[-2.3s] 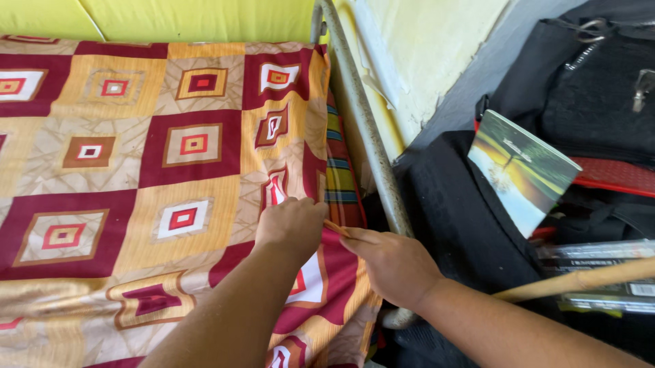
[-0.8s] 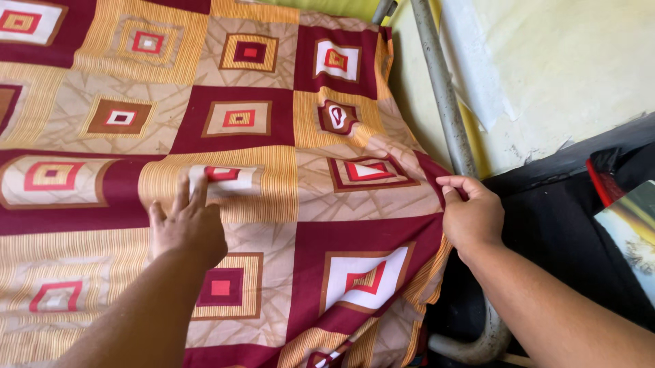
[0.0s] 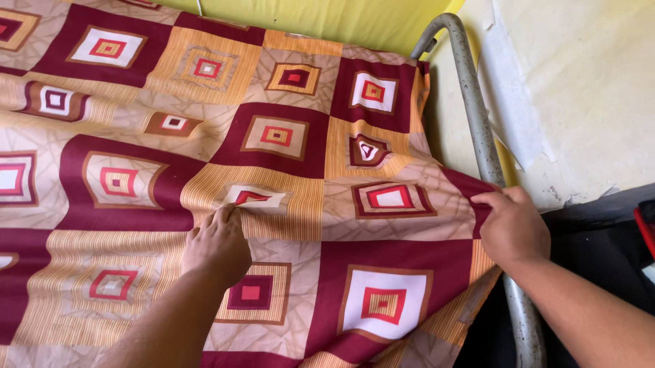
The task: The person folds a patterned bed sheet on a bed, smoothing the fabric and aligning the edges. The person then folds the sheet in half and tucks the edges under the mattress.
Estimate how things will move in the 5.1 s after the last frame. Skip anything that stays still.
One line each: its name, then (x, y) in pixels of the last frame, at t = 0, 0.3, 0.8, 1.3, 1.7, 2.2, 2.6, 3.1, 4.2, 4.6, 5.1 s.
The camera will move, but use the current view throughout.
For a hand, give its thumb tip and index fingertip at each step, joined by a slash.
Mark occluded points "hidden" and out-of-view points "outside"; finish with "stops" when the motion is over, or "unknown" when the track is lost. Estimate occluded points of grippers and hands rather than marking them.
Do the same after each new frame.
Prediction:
maroon and gold square-patterned bed sheet: (230, 189) (234, 187) (227, 175) (266, 179) (281, 183) (248, 181) (247, 196) (247, 208) (227, 210) (212, 221) (195, 230)
left hand: (235, 235)/(234, 207) (236, 239)/(240, 208) (377, 301)/(383, 255) (424, 218)/(411, 175) (452, 210)/(440, 210) (439, 223)/(431, 202) (414, 216)/(421, 190) (445, 272)/(403, 256) (312, 337)/(300, 323) (348, 322)/(340, 315) (375, 289)/(348, 287)
right hand: (493, 211)/(477, 201) (489, 218)/(480, 213) (481, 192)/(465, 181) (465, 183)/(452, 167) (468, 180)/(455, 168) (453, 165)/(447, 147) (422, 225)/(442, 172) (437, 222)/(434, 196) (452, 257)/(444, 265) (452, 259)/(443, 259) (403, 266)/(395, 268)

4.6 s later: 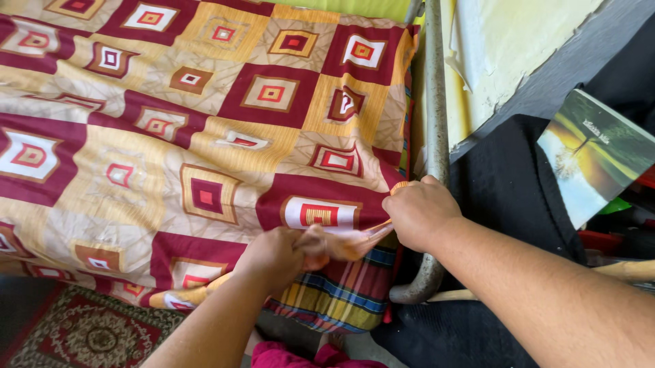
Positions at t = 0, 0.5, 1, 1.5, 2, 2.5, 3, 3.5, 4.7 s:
maroon and gold square-patterned bed sheet: (210, 143) (195, 143) (206, 143) (221, 146) (251, 141) (250, 139) (236, 141) (204, 141) (237, 144)
left hand: (304, 250)/(303, 248) (320, 218)/(306, 219) (323, 264)/(326, 248) (365, 352)/(374, 319) (382, 321)/(394, 305) (395, 220)/(380, 236) (380, 231)/(376, 234) (271, 218)/(273, 211) (232, 144)/(235, 137)
right hand: (404, 217)/(399, 218) (360, 216)/(354, 217) (379, 208)/(376, 209) (401, 233)/(402, 238) (418, 241)/(416, 247) (397, 264)/(403, 263) (397, 270)/(402, 274) (403, 246)/(409, 255) (284, 155)/(292, 147)

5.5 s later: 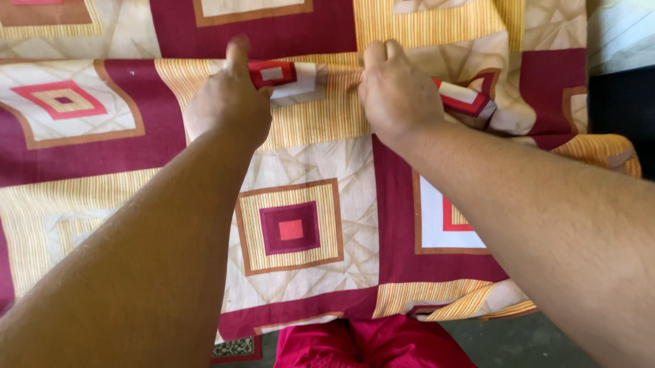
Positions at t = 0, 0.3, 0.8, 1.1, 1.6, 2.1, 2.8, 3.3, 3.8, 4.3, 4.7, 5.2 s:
maroon and gold square-patterned bed sheet: (281, 133) (286, 115) (302, 87) (299, 105) (311, 107) (315, 120) (321, 84) (304, 111) (300, 119) (287, 122) (291, 127) (294, 132)
left hand: (263, 93)/(241, 79) (254, 88)/(255, 79) (312, 59)/(290, 60) (313, 63)/(307, 57) (331, 51)/(323, 35) outside (352, 145)/(333, 103) (348, 159)/(346, 152) (305, 198)/(306, 194) (322, 216)/(308, 206) (290, 227)/(289, 226) (303, 247)/(298, 240)
right hand: (362, 80)/(375, 66) (359, 162)/(372, 116) (395, 75)/(407, 82) (420, 128)/(414, 112) (416, 47)/(433, 38) (416, 55)/(429, 53) (396, 135)/(400, 81) (393, 145)/(396, 148) (397, 199)/(402, 193) (413, 194)/(415, 192) (403, 219)/(402, 204) (422, 238)/(420, 221)

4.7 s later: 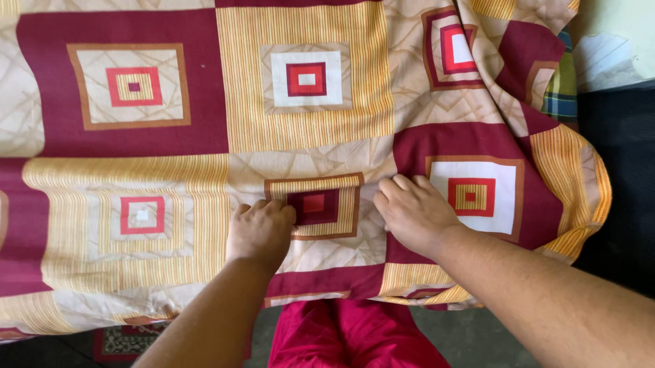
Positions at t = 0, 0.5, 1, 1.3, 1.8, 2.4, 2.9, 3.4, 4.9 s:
maroon and gold square-patterned bed sheet: (295, 133) (297, 137) (300, 137) (300, 132) (293, 122) (306, 126) (298, 114) (285, 115) (304, 130)
left hand: (286, 221)/(285, 221) (296, 240)/(293, 234) (326, 234)/(329, 228) (331, 233)/(337, 226) (344, 251)/(351, 236) (372, 251)/(368, 234) (377, 247)/(369, 231) (373, 246)/(363, 232) (384, 221)/(369, 190)
right hand: (388, 219)/(387, 206) (404, 237)/(402, 222) (451, 231)/(447, 231) (466, 257)/(460, 238) (496, 255)/(496, 259) (497, 190)/(489, 176) (504, 180)/(490, 164) (519, 164)/(517, 162) (535, 95)/(589, 73)

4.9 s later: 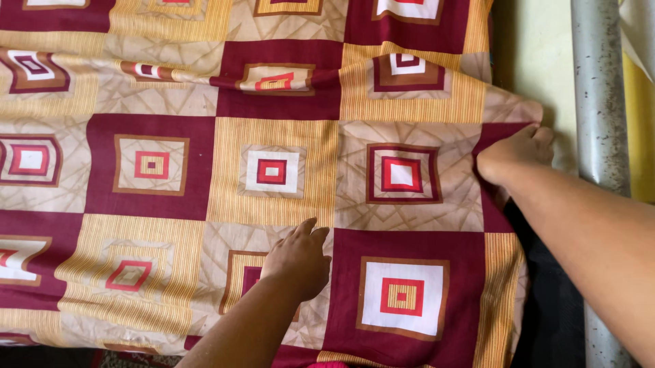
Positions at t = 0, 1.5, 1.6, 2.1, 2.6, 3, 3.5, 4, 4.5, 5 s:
maroon and gold square-patterned bed sheet: (261, 174) (287, 177) (287, 174) (282, 173) (277, 170) (263, 168) (261, 166) (257, 156) (250, 158) (257, 162)
left hand: (327, 258)/(322, 229) (324, 289)/(322, 252) (323, 289)/(321, 252) (323, 285)/(318, 250) (293, 297)/(295, 264) (228, 322)/(234, 304) (224, 321)/(241, 289) (269, 259)/(269, 224) (310, 218)/(311, 150) (332, 198)/(305, 141)
right hand: (484, 145)/(539, 125) (440, 187)/(476, 145) (426, 187)/(452, 139) (434, 203)/(470, 159) (429, 274)/(427, 226) (407, 238)/(416, 197) (369, 281)/(354, 238) (372, 217)/(377, 166) (337, 215)/(337, 161) (338, 184)/(351, 133)

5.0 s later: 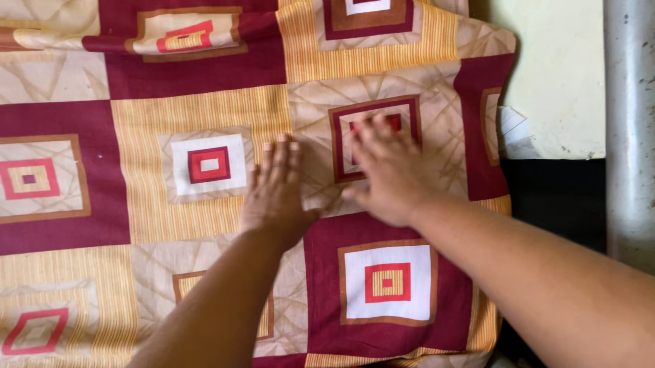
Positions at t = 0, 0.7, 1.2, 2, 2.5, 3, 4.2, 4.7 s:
maroon and gold square-patterned bed sheet: (241, 174) (283, 123) (290, 108) (276, 120) (282, 128) (298, 113) (231, 163) (249, 172)
left hand: (335, 206)/(294, 139) (405, 210)/(387, 139) (406, 166)/(388, 81) (405, 174)/(387, 90) (417, 181)/(398, 105) (413, 187)/(400, 129) (293, 250)/(241, 189) (260, 272)/(221, 203)
right hand: (341, 190)/(349, 127) (416, 200)/(398, 144) (433, 83)/(441, 86) (439, 62)/(445, 56) (491, 5)/(496, 13) (454, 80)/(489, 27) (391, 198)/(423, 137) (365, 237)/(376, 174)

